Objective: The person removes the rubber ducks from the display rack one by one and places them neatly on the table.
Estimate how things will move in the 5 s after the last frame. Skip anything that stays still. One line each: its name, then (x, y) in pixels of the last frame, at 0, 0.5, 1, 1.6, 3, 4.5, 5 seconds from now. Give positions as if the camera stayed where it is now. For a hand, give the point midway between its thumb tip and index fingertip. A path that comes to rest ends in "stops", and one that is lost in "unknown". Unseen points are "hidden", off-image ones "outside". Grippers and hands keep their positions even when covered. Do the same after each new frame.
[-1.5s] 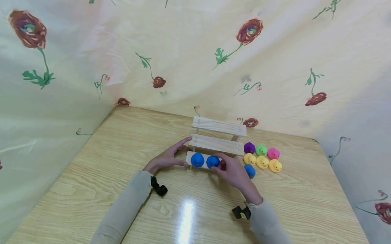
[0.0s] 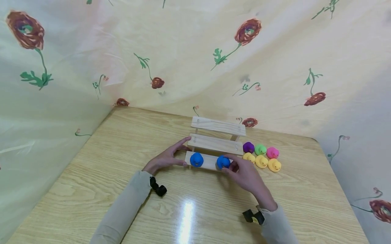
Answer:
blue rubber duck: (223, 162) (233, 164) (244, 163) (259, 167) (262, 174) stops
right hand: (229, 164) (240, 165) (251, 165) (264, 168) (268, 175) (271, 173) (269, 169)

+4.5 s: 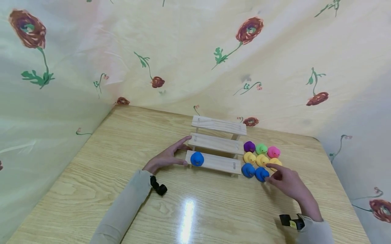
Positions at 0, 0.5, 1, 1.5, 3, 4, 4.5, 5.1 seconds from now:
right hand: (272, 173) (269, 170) (257, 164) (242, 162) (209, 157) (202, 162) stops

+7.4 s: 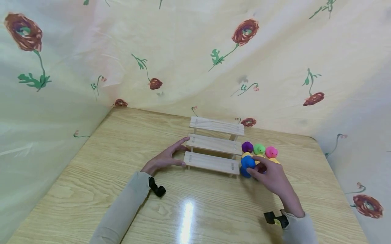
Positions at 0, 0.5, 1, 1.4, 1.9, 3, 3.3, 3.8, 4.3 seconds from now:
blue rubber duck: (248, 163) (260, 167) (269, 167) (272, 168) (275, 171) (273, 179) stops
right hand: (255, 165) (267, 168) (276, 169) (279, 169) (283, 173) (281, 181) stops

